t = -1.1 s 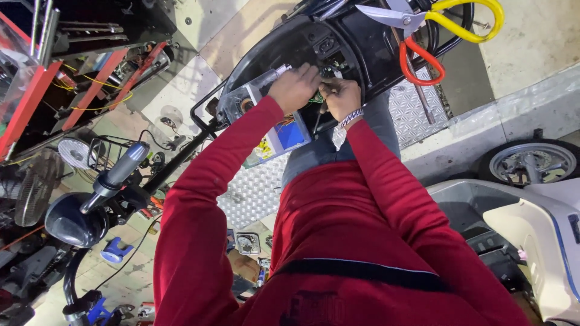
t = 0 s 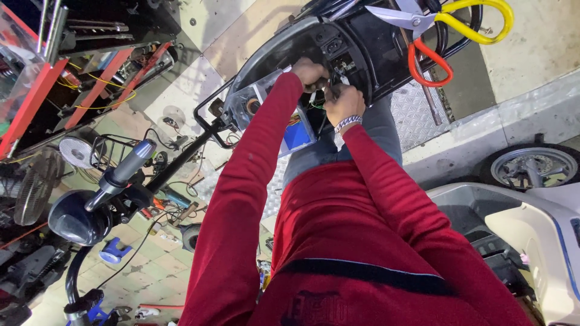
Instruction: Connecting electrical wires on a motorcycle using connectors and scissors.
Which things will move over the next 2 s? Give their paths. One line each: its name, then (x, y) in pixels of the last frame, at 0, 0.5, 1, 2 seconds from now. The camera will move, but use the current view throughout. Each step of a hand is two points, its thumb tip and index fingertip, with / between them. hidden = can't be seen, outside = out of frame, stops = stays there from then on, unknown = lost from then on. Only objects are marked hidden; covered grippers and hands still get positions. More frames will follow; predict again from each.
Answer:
thin electrical wires with connector: (327, 85) (327, 89) (327, 90) (328, 98)
left hand: (328, 77)/(324, 81) (332, 84)/(326, 84) (336, 87)/(322, 86) (332, 92)/(322, 96)

